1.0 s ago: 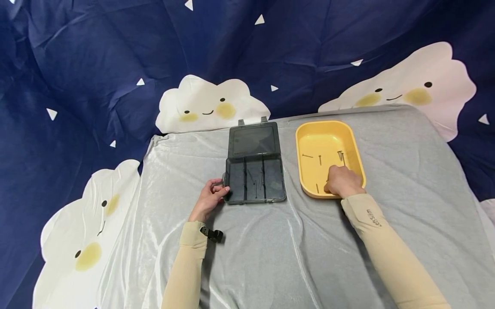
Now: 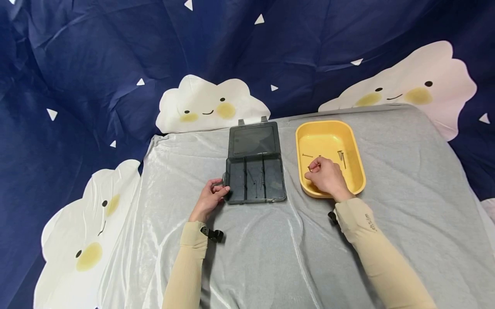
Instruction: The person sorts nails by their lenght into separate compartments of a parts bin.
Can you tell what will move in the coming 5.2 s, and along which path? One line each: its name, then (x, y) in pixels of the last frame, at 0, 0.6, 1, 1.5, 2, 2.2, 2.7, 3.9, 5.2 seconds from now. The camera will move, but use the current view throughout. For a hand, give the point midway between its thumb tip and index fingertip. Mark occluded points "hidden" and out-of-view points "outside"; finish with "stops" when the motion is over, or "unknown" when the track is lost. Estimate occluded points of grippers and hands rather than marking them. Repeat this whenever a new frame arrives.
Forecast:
long dark nail: (309, 170) (310, 166) (306, 161) (298, 156) (286, 160) (282, 164) (268, 170) (253, 173) (253, 173)
right hand: (315, 172) (315, 167) (312, 163) (304, 157) (292, 158) (285, 159) (272, 165) (265, 166) (299, 150)

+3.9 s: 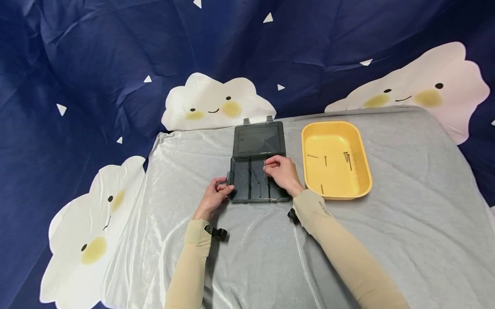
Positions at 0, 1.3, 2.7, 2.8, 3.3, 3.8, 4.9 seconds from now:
long dark nail: (350, 162) (350, 162) hidden hidden hidden hidden (331, 181)
right hand: (270, 166) (305, 150) (341, 168) (342, 168) (348, 171) (345, 179) (342, 187)

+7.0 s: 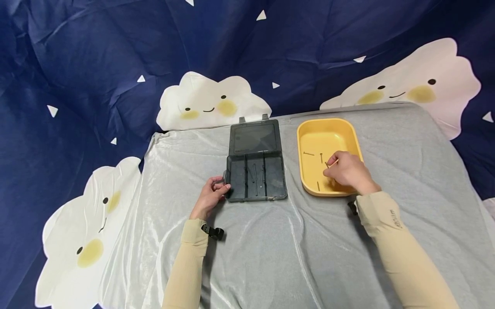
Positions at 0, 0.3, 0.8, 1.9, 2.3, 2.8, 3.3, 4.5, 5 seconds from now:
long dark nail: (328, 167) (330, 163) (328, 160) (301, 158) (272, 173) (258, 182) (251, 175) stops
right hand: (332, 169) (333, 164) (333, 156) (306, 155) (278, 171) (264, 180) (264, 178) (295, 159) (322, 156)

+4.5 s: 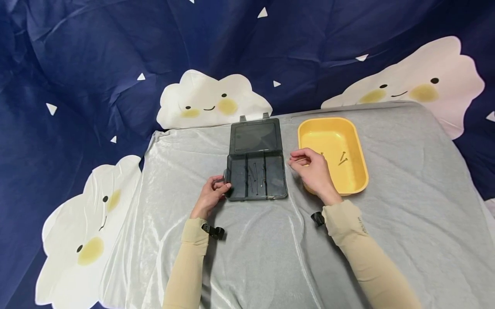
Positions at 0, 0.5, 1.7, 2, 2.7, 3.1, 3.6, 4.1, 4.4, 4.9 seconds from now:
short dark nail: (319, 185) (319, 185) (319, 185) (319, 185) (320, 185) (319, 185) (321, 177) (322, 169) (323, 162) (328, 156)
right hand: (296, 159) (323, 155) (328, 188) (330, 188) (330, 187) (327, 187) (327, 181) (329, 168) (330, 162) (333, 158)

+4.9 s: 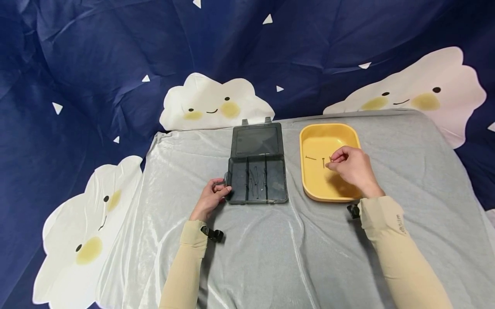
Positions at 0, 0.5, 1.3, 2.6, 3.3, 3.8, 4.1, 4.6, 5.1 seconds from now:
short dark nail: (329, 161) (332, 157) (332, 149) (305, 146) (284, 156) (278, 163) (278, 161) hidden hidden
right hand: (335, 163) (337, 158) (336, 146) (309, 145) (289, 155) (283, 162) (283, 160) (290, 156) (306, 145)

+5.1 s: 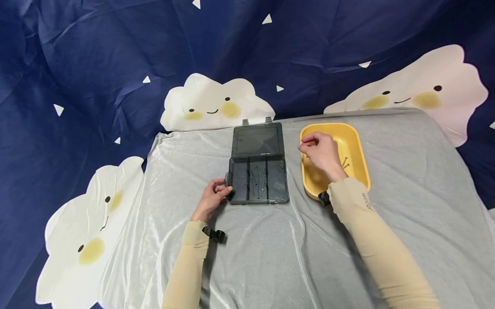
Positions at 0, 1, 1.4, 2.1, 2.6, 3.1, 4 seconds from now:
right hand: (306, 144) (329, 156) (328, 160) (330, 159) (330, 161) (327, 161) (328, 155)

